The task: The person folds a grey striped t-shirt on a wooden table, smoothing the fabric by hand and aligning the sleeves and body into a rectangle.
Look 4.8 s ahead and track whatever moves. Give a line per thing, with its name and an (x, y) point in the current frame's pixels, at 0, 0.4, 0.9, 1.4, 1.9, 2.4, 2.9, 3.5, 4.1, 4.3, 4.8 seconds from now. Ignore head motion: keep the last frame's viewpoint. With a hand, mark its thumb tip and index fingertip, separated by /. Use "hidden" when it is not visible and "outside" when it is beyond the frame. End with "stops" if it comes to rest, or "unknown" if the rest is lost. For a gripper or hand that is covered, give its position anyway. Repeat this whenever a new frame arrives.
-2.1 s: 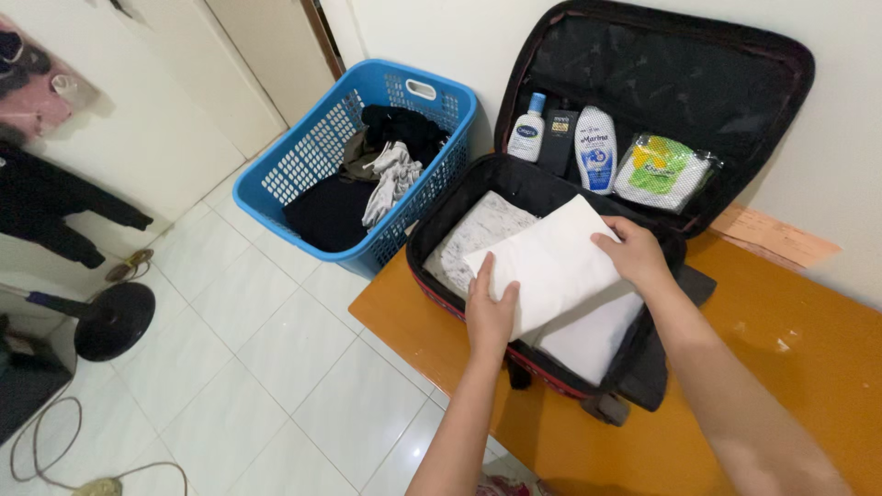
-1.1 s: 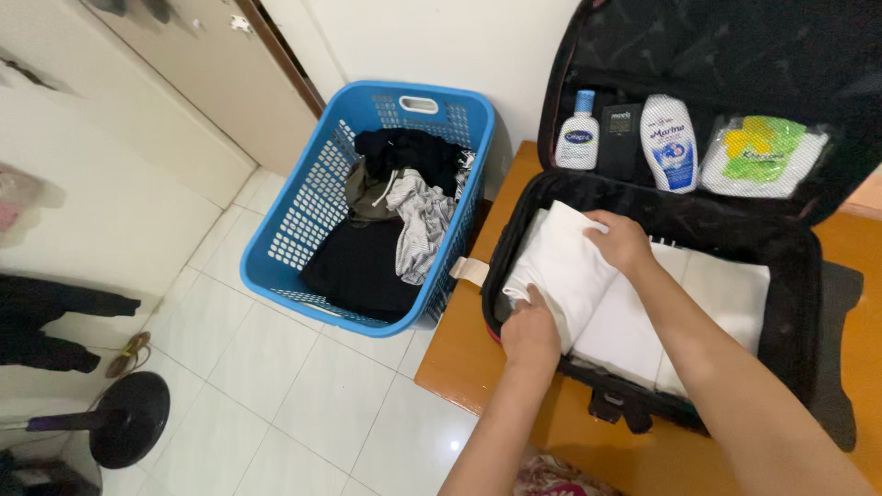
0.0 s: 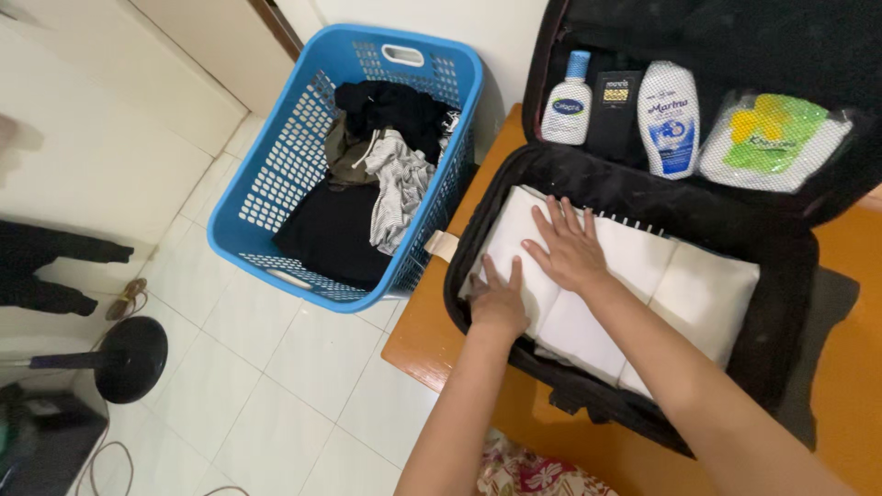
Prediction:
folded white garment: (520, 259) (514, 281) stops
left hand: (527, 321)/(516, 256) (502, 320)/(474, 279) (540, 251)/(551, 228) (539, 265)/(543, 239) (501, 355)/(525, 306) (497, 343)/(490, 337) (499, 359)/(500, 360) (497, 364)/(518, 352) (541, 392)/(540, 399) (577, 376)/(578, 378) (692, 360)/(723, 338)
right hand: (525, 244)/(537, 208) (549, 238)/(558, 211) (561, 312)/(574, 265) (579, 360)/(570, 333) (549, 274)/(530, 249) (533, 259)/(505, 229) (582, 271)/(568, 237) (586, 280)/(567, 248) (619, 299)/(614, 281) (657, 332)/(658, 311) (633, 432)/(650, 384)

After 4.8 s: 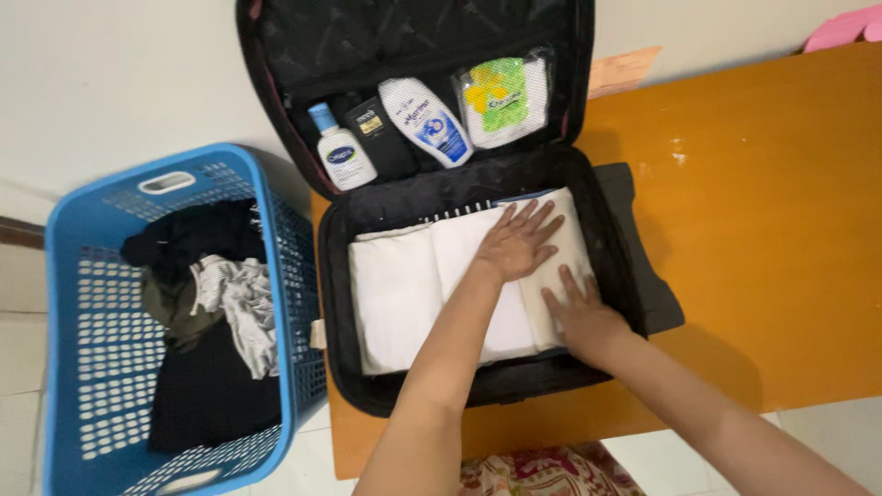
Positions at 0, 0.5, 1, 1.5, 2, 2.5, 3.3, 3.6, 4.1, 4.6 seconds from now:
grey striped t-shirt: (243, 307) (243, 307) (243, 307) (243, 307) (243, 307) (243, 307) (251, 324) (242, 310) (220, 265) (309, 243)
left hand: (553, 250)/(560, 219) (540, 214)/(557, 191) (472, 261)/(473, 226) (307, 262)/(285, 227) (179, 354)/(155, 327) (227, 361)/(208, 334) (234, 336)/(236, 301) (200, 296)/(202, 278) (131, 242)/(123, 226) (187, 205)/(188, 182)
right hand: (560, 332)/(544, 289) (578, 341)/(583, 344) (531, 288)/(538, 280) (389, 221)/(392, 200) (216, 319)/(204, 293) (279, 356)/(244, 301) (265, 333)/(252, 331) (247, 287)/(226, 279) (282, 206)/(259, 197) (421, 196)/(402, 185)

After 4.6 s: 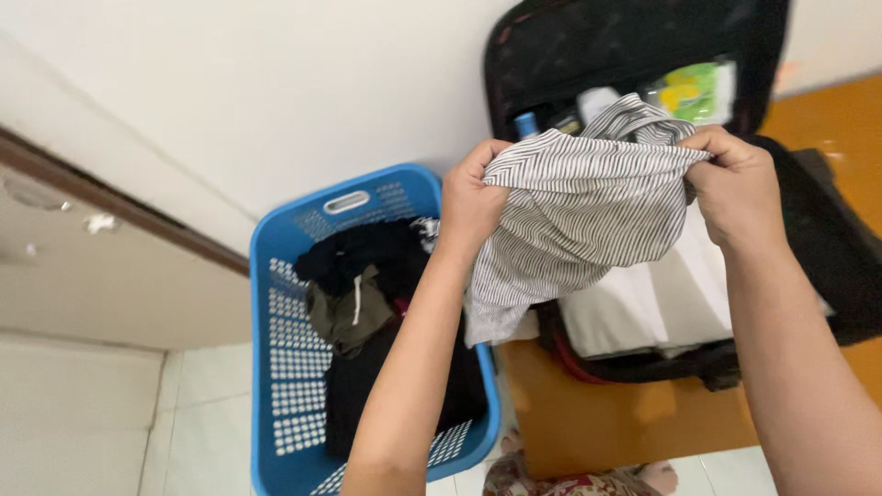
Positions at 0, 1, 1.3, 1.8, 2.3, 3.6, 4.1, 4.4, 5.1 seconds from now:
grey striped t-shirt: (579, 209) outside outside outside outside outside outside outside outside
left hand: (509, 172)/(518, 153) outside outside outside outside outside outside outside outside
right hand: (680, 167)/(673, 156) outside outside outside outside outside outside outside outside

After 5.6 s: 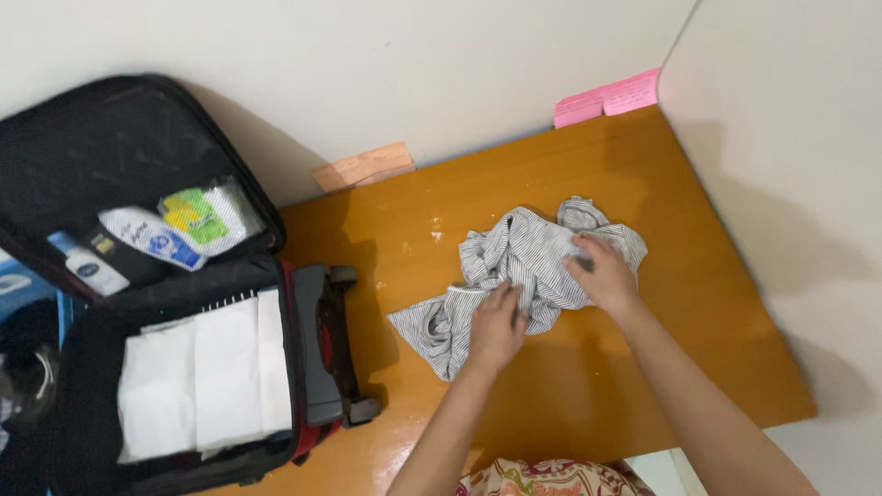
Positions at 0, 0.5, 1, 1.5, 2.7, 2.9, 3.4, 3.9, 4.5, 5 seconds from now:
grey striped t-shirt: (526, 273) (520, 281) (521, 291) (508, 294) (525, 301) (539, 294) (575, 301) (579, 310) (581, 314) (606, 316)
left hand: (524, 314)/(518, 286) (508, 337)/(520, 304) (484, 312)/(507, 293) (473, 313)/(490, 291) (518, 320)/(507, 287) (523, 305)/(525, 274) (559, 306)/(581, 286) (562, 311)/(543, 282) (551, 314)/(540, 305) (561, 326)/(547, 327)
right hand: (567, 265)/(578, 241) (565, 284)/(574, 254) (544, 313)/(562, 308) (528, 325)/(530, 339) (556, 289)/(549, 266) (583, 301)/(582, 298) (611, 359)/(613, 357) (598, 290)/(614, 300) (597, 274)/(594, 269) (670, 280)/(673, 269)

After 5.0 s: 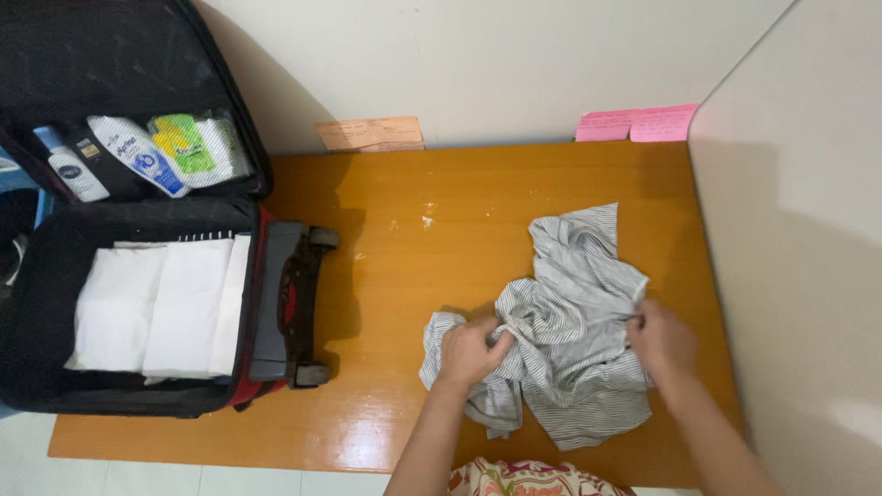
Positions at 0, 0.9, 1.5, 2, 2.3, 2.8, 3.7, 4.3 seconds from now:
grey striped t-shirt: (558, 338) (571, 351) (571, 342) (583, 342) (589, 348) (580, 345) (544, 340) (539, 335)
left hand: (508, 336)/(496, 335) (539, 309)/(529, 299) (494, 291)/(477, 285) (533, 310)/(528, 307) (547, 365)/(550, 357) (519, 329)/(511, 316) (475, 324)/(471, 288) (453, 320)/(448, 294)
right hand: (633, 317)/(638, 307) (582, 299)/(581, 271) (613, 296)/(616, 273) (620, 295)/(633, 271) (588, 295)/(579, 258) (566, 310)/(568, 300) (565, 283)/(577, 278) (555, 306)/(577, 265)

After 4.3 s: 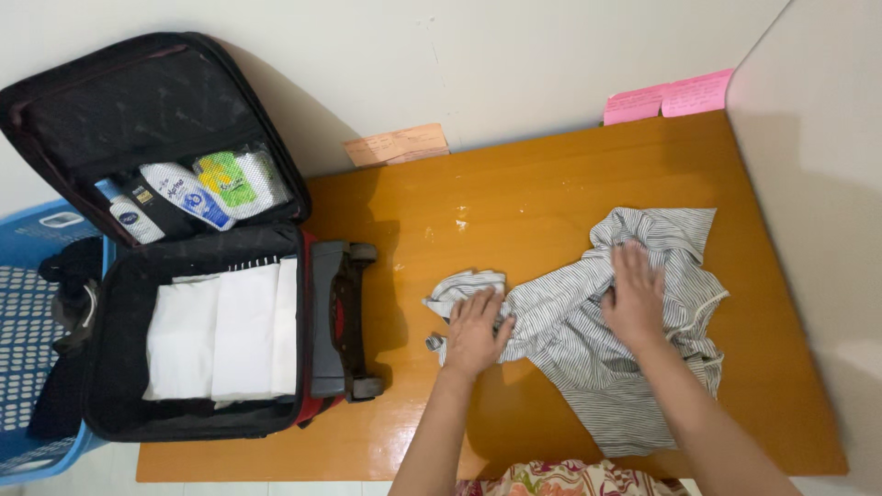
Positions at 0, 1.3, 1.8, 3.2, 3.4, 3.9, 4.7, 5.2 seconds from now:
grey striped t-shirt: (595, 324) (577, 302) (589, 303) (598, 275) (604, 273) (599, 286) (594, 298) (582, 297)
left hand: (505, 319)/(495, 292) (588, 272)/(594, 241) (634, 219)/(636, 178) (663, 277)/(665, 243) (651, 325)/(651, 286) (628, 359)/(634, 354) (506, 321)/(502, 301) (485, 318)/(488, 307)
right hand: (608, 292)/(626, 247) (651, 258)/(671, 230) (714, 206)/(717, 203) (728, 276)/(737, 257) (669, 292)/(677, 264) (669, 344)/(669, 311) (540, 323)/(530, 292) (515, 310)/(503, 285)

